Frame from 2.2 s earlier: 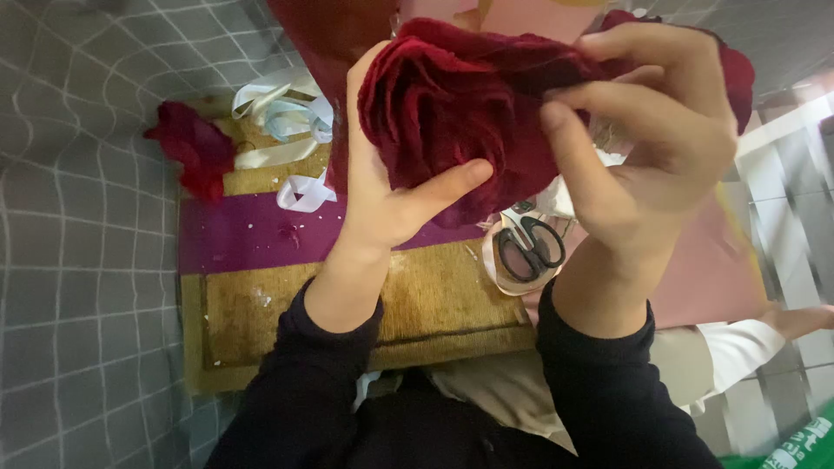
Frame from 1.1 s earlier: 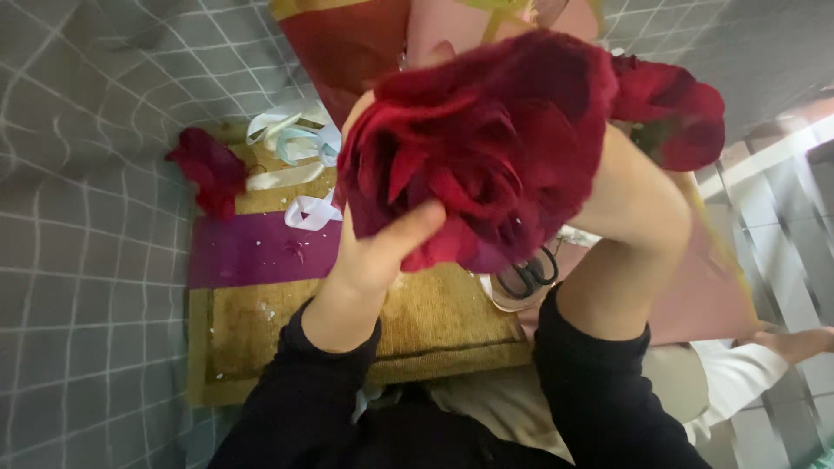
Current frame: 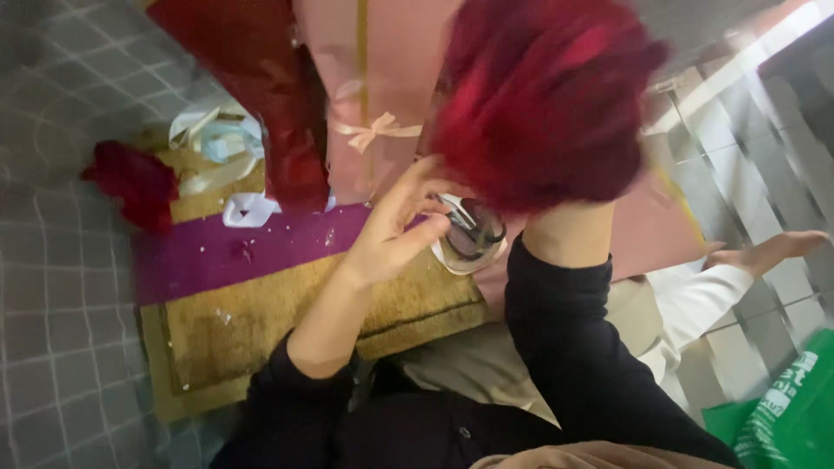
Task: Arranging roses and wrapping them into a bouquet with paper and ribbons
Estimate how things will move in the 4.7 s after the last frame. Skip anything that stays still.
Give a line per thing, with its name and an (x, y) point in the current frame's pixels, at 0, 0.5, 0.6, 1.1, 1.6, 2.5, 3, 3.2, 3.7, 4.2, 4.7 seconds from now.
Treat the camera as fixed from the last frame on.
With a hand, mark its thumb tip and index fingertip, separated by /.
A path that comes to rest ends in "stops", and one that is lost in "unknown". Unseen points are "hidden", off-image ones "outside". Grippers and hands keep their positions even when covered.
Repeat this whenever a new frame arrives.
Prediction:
red artificial rose with thin stem: (545, 104) (391, 162) (390, 157) (388, 179) (372, 179) (377, 168) (355, 168) (367, 174) (369, 191) (362, 167) (365, 167)
left hand: (445, 226)/(443, 157) (420, 224)/(426, 191) (412, 226)/(417, 189) (398, 228)/(399, 185) (393, 221)/(391, 196) (407, 212)/(393, 166) (337, 167)/(331, 142) (377, 196)/(352, 164) (362, 193)/(351, 170) (337, 170)/(357, 155) (344, 170)/(353, 166)
right hand: (541, 140)/(522, 78) (440, 156)/(416, 148) (438, 166)/(415, 156) (429, 198)/(411, 178) (402, 209)/(389, 188) (406, 216)/(384, 119) (383, 236)/(375, 93) (389, 243)/(350, 122) (382, 234)/(377, 147) (377, 198)/(385, 173) (374, 204)/(381, 193)

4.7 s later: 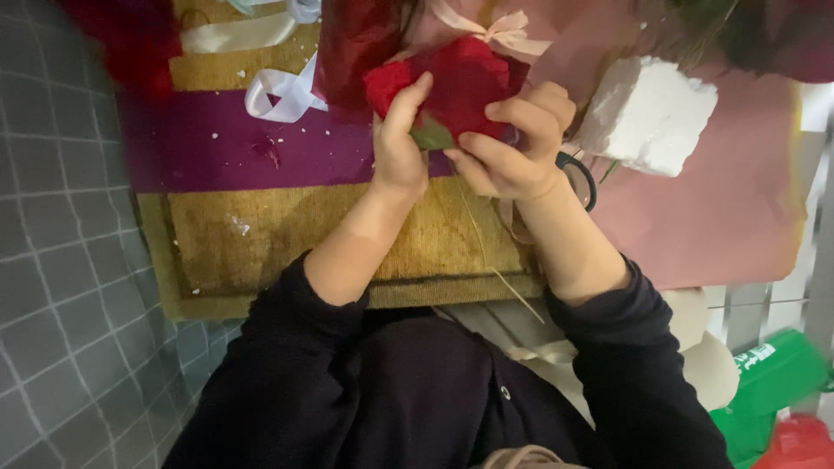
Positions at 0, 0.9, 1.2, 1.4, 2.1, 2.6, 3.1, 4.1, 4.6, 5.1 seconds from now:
red artificial rose with thin stem: (450, 91) (464, 117) (495, 172) (558, 264) (555, 286) (528, 254) (523, 249) (508, 251) (663, 171) outside
left hand: (419, 86)/(431, 82) (492, 168)/(452, 84) (511, 226)/(473, 103) (577, 226)/(592, 141) (551, 268)/(596, 223) (569, 257)/(584, 131) (553, 276)/(551, 243) (496, 285)/(448, 96) (549, 197)/(556, 216) (522, 198)/(540, 215)
right hand: (447, 146)/(464, 136) (464, 137)/(541, 31) (489, 218)/(561, 58) (485, 347)/(639, 150) (513, 302)/(551, 305) (456, 292)/(526, 132) (479, 291)/(565, 130) (459, 305)/(481, 260) unknown

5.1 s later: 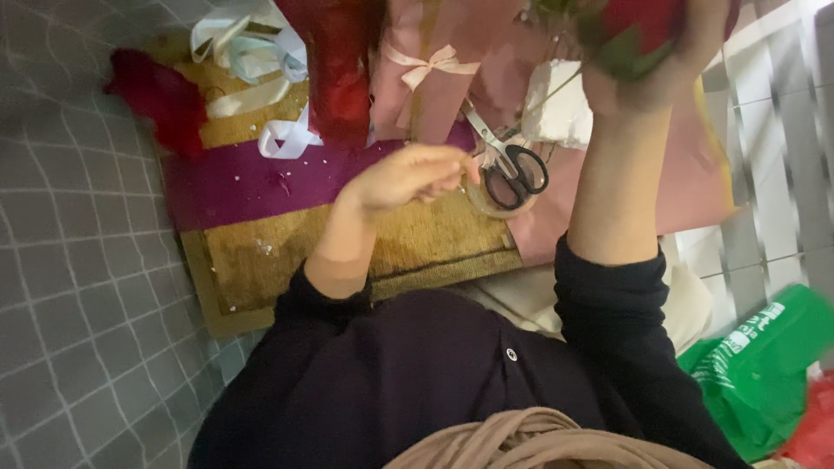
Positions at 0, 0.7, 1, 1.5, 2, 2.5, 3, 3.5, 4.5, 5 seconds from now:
red artificial rose with thin stem: (635, 29) (590, 59) (574, 86) (445, 140) (431, 147) (421, 136) (423, 135) (426, 135) (402, 114) (427, 134)
left hand: (457, 172)/(475, 183) (482, 186)/(479, 206) (480, 212)/(508, 182) (469, 192)/(425, 78) (446, 198)/(438, 111) (427, 160)/(427, 114) (435, 163)/(428, 107) (443, 174)/(430, 104) (433, 144)/(400, 87) (445, 171)/(433, 102)
right hand: outside (538, 52)/(589, 24) (602, 87)/(572, 59) (446, 156)/(422, 112) (468, 180)/(417, 71) (470, 179)/(406, 96) (456, 164)/(428, 115) (439, 136)/(413, 101) (436, 139)/(439, 129) (438, 137)/(441, 63)

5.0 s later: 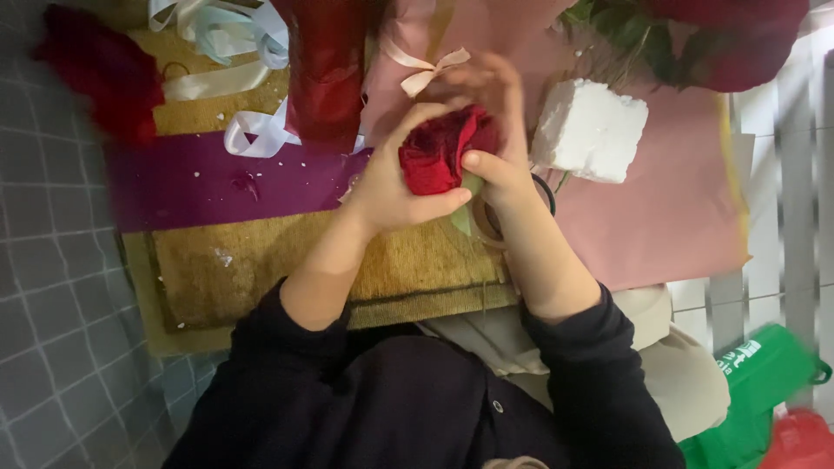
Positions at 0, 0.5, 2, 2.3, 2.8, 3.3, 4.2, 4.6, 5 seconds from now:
red artificial rose with thin stem: (446, 150) (446, 145) (449, 156) (398, 124) (349, 106) (394, 102) (408, 113) (401, 109) (397, 112)
left hand: (460, 194)/(458, 112) (469, 172)/(446, 115) (473, 208)/(452, 95) (415, 152)/(409, 108) (336, 112)/(355, 114) (370, 101)/(401, 93) (459, 165)/(431, 134) (428, 144)/(409, 115) (411, 144)/(394, 123)
right hand: (460, 156)/(474, 66) (454, 144)/(426, 86) (453, 174)/(444, 88) (525, 131)/(472, 62) (423, 205)/(415, 205) (450, 175)/(468, 167) (430, 179)/(431, 167) (441, 184)/(457, 124) (451, 168)/(445, 142)

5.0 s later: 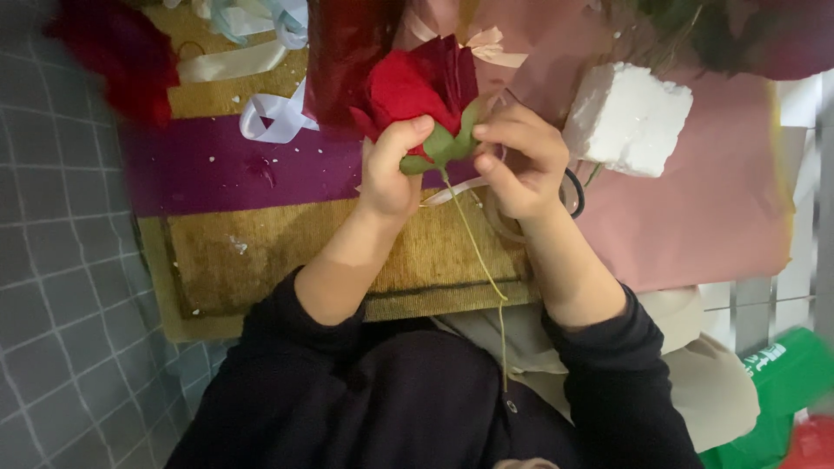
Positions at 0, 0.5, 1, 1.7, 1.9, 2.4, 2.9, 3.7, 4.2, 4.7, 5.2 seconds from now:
red artificial rose with thin stem: (421, 96) (444, 112) (453, 118) (435, 112) (432, 112) (432, 108) (438, 96) (443, 136) (454, 140) (454, 139) (458, 132)
left hand: (434, 132)/(417, 109) (459, 150)/(454, 123) (466, 153)/(466, 132) (450, 146)/(442, 103) (449, 147)/(440, 88) (482, 144)/(445, 98) (477, 136)/(453, 117) (458, 146)/(461, 104) (434, 149)/(481, 122) (445, 151)/(462, 154) (443, 150)/(470, 123)
right hand: (476, 157)/(470, 130) (503, 138)/(502, 96) (502, 122)/(543, 91) (484, 134)/(494, 103) (480, 128)/(490, 85) (480, 102)/(484, 92) (492, 84)/(524, 47) (458, 138)/(462, 80) (488, 131)/(455, 85) (485, 134)/(445, 91) (485, 105)/(458, 71)

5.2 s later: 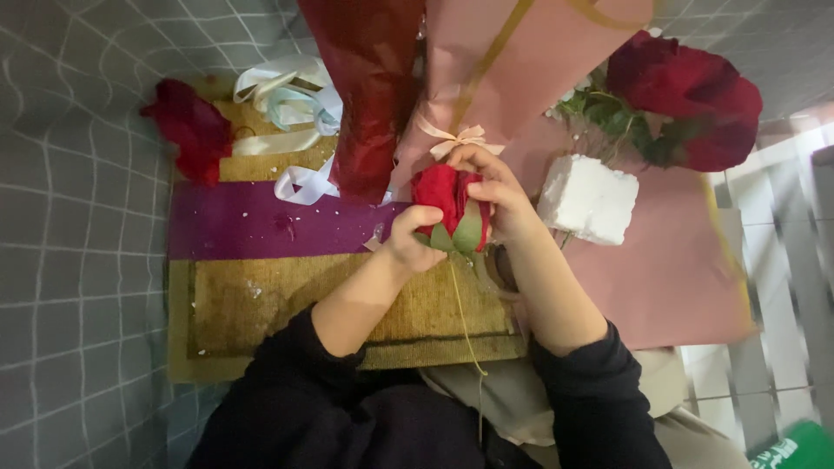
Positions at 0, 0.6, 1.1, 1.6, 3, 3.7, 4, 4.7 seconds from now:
red artificial rose with thin stem: (451, 203) (451, 203) (430, 184) (444, 213) (409, 185) (459, 217) (460, 246) (469, 252)
left hand: (439, 214)/(459, 195) (445, 212)/(463, 203) (432, 203)/(433, 167) (448, 222)/(460, 195) (372, 175)/(396, 167) (430, 213)/(469, 222) (437, 226)/(481, 229) (465, 284)/(499, 267)
right hand: (471, 184)/(452, 163) (482, 167)/(447, 168) (489, 180)/(441, 145) (468, 203)/(428, 173) (375, 344)/(384, 334) (415, 292)/(401, 244) (430, 290)/(408, 243) (452, 303)/(436, 229)

